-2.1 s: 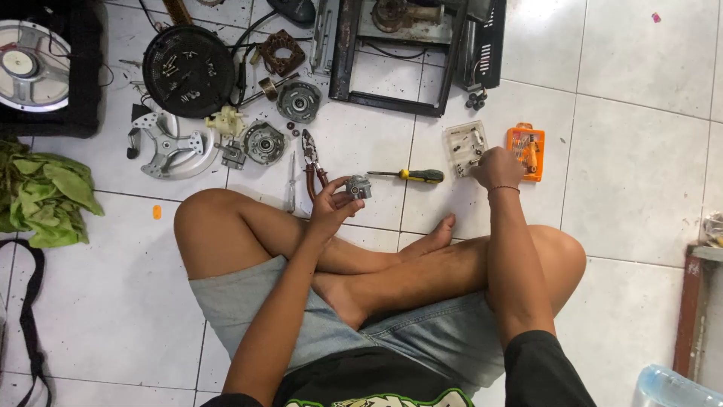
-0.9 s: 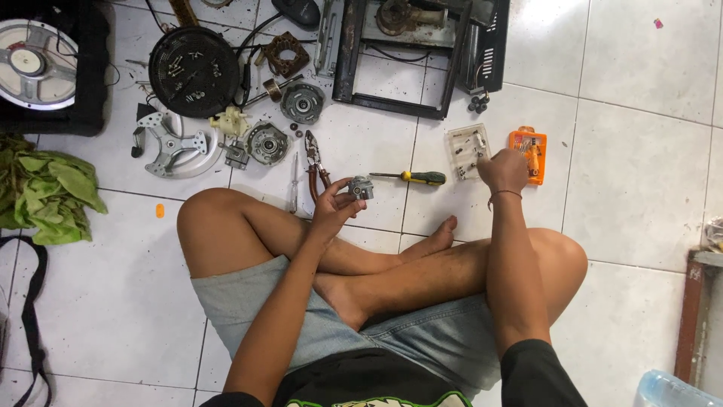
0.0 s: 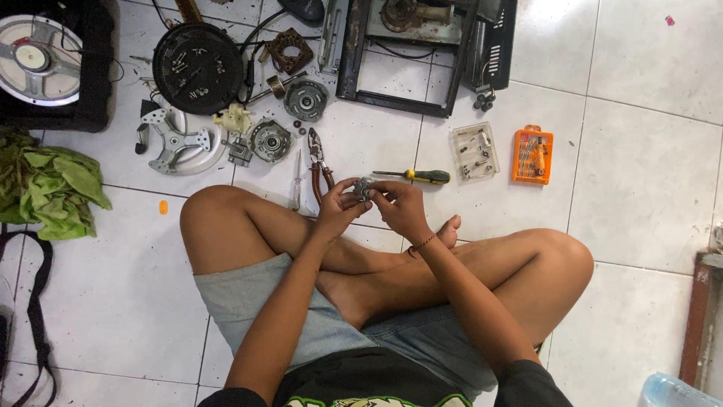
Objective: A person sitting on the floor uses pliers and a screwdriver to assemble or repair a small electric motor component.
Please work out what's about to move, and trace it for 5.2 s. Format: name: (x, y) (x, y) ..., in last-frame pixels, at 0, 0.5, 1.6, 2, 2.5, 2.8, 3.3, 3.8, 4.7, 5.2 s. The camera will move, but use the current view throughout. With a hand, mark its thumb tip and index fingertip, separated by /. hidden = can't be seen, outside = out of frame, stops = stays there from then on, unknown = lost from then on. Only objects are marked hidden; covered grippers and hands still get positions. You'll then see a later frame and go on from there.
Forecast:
left hand: (373, 206)/(360, 180) (373, 206)/(361, 180) (355, 191)/(351, 172) (364, 198)/(357, 175) (360, 196)/(356, 175) (360, 195)/(354, 174) (360, 195)/(354, 175) (361, 198)/(355, 175) (364, 201)/(360, 177) (367, 201)/(362, 177)
right hand: (375, 191)/(371, 184) (375, 195)/(372, 189) (377, 191)/(370, 185) (378, 191)/(372, 186) (375, 193)/(372, 188) (373, 197)/(371, 187) (372, 197)/(367, 189) (371, 198)/(366, 189) (373, 185)/(374, 211) (375, 194)/(381, 204)

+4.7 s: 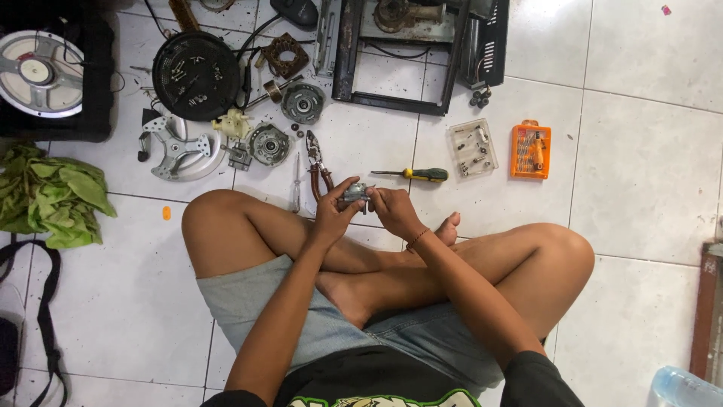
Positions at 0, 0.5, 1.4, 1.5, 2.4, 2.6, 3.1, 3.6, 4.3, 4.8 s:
right hand: (370, 187)/(373, 212) (372, 195)/(379, 205) (370, 199)/(375, 203) (369, 194)/(378, 205) (370, 194)/(375, 202) (372, 191)/(371, 208) (374, 196)/(373, 187) (372, 196)/(375, 200) stops

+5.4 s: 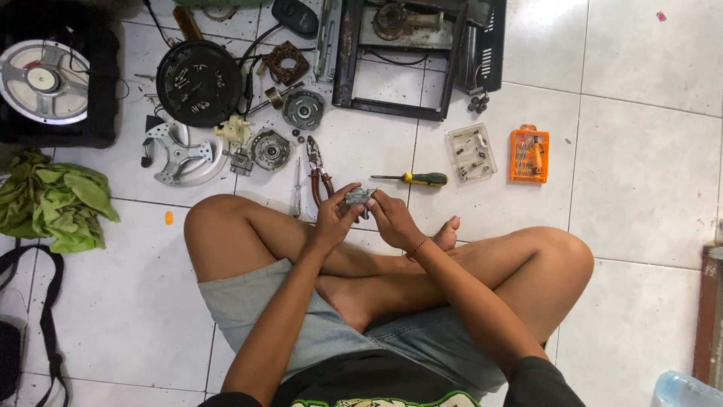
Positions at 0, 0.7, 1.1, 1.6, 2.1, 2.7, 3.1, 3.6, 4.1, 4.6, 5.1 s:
small gray metal motor component: (359, 198) (322, 182) (330, 186) (333, 193) (339, 193) (326, 180) (334, 185) (335, 186) (335, 187) (332, 188) (338, 188)
pliers with reddish-brown handles: (317, 171) (317, 171) (325, 192) (383, 214) (385, 218) (361, 243) (360, 244) (357, 244) (356, 243) (359, 245) (369, 243)
left hand: (363, 205)/(360, 183) (333, 191)/(312, 166) (339, 198)/(327, 171) (321, 194)/(335, 171) (332, 197)/(337, 175) (329, 191)/(325, 165) (330, 197)/(334, 170) (329, 199)/(336, 173) (330, 199)/(336, 173) (324, 201)/(336, 174) (322, 187)/(348, 175)
right hand: (369, 197)/(372, 210) (339, 197)/(347, 183) (338, 206)/(343, 211) (390, 229)/(395, 228) (379, 233)/(385, 239) (378, 262)/(360, 239) (377, 265)/(355, 242) (373, 264)/(348, 243) (366, 257)/(343, 246) (376, 247)/(347, 249) (392, 230)/(356, 249)

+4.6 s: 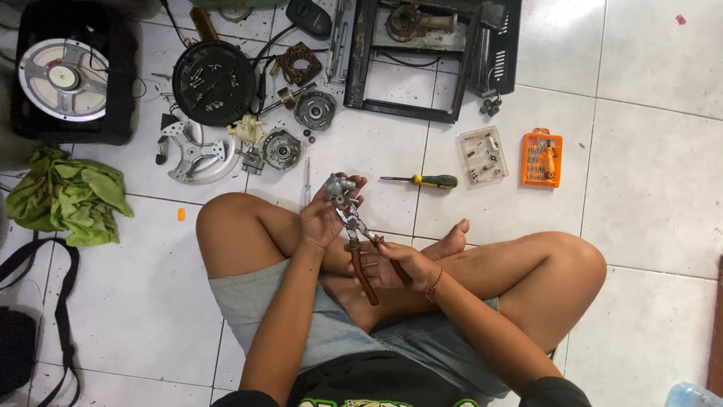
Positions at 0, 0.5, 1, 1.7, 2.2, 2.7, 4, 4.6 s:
pliers with reddish-brown handles: (363, 241) (373, 239) (361, 240) (379, 222) (376, 212) (380, 203) (380, 214) (372, 214)
left hand: (331, 199)/(343, 172) (329, 185)/(355, 175) (323, 188)/(339, 173) (323, 178)/(324, 182) (311, 175)/(336, 187) (327, 174)/(346, 181) (336, 178)/(347, 202) (327, 172)/(351, 191)
right hand: (381, 245)/(353, 247) (397, 229)/(361, 248) (384, 233)/(346, 249) (377, 244)/(363, 245) (379, 225)/(377, 223) (385, 220)/(378, 204) (384, 229)/(379, 205) (377, 237)/(371, 205)

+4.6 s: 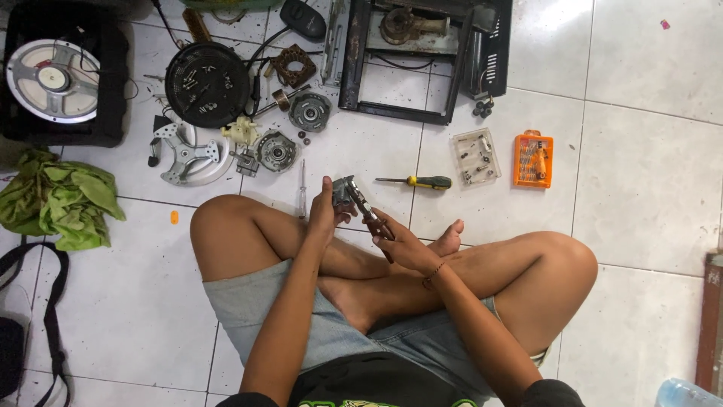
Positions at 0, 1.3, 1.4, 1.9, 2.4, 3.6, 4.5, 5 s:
pliers with reddish-brown handles: (371, 216) (372, 216) (372, 217) (374, 218) (373, 217) (379, 215) (387, 209) (390, 202)
left hand: (325, 174)/(349, 192) (334, 179)/(346, 196) (330, 178)/(344, 196) (333, 181)/(347, 198) (332, 179)/(344, 199) (336, 180)/(341, 203) (349, 186)/(339, 205) (347, 180)/(342, 197)
right hand: (375, 239)/(368, 207) (363, 237)/(372, 206) (371, 235)/(377, 206) (375, 234)/(381, 206) (375, 231)/(379, 202) (381, 232)/(383, 202) (399, 229)/(399, 207) (398, 216)/(400, 188)

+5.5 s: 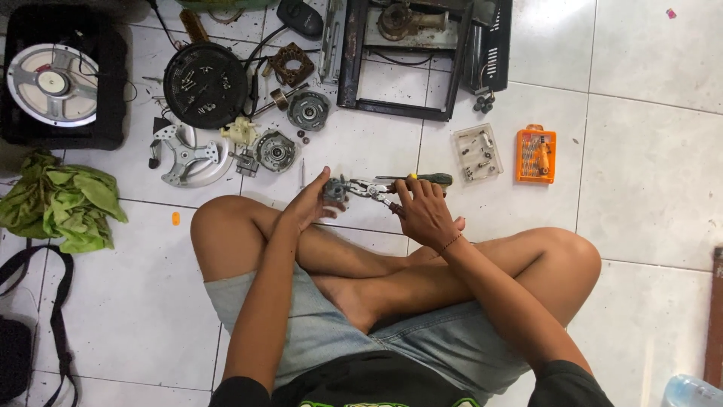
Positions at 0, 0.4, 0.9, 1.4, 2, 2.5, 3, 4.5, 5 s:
small gray metal motor component: (334, 190) (338, 181) (335, 179) (338, 190) (327, 184) (335, 185) (366, 197) stops
pliers with reddish-brown handles: (385, 194) (386, 196) (386, 198) (383, 202) (382, 203) (383, 204) (405, 205) stops
left hand: (328, 165)/(344, 187) (336, 177)/(342, 175) (339, 177)/(339, 177) (338, 173)/(331, 167) (336, 180)/(333, 171) (337, 180)/(339, 171) (371, 199)/(370, 184) (356, 193)/(368, 181) (354, 193)/(368, 180)
right hand: (393, 207)/(397, 181) (396, 211)/(397, 187) (396, 213)/(397, 188) (393, 218)/(392, 193) (389, 220)/(385, 191) (389, 214)/(386, 189) (379, 202)/(379, 192) (359, 210)/(370, 196) (366, 208)/(366, 196)

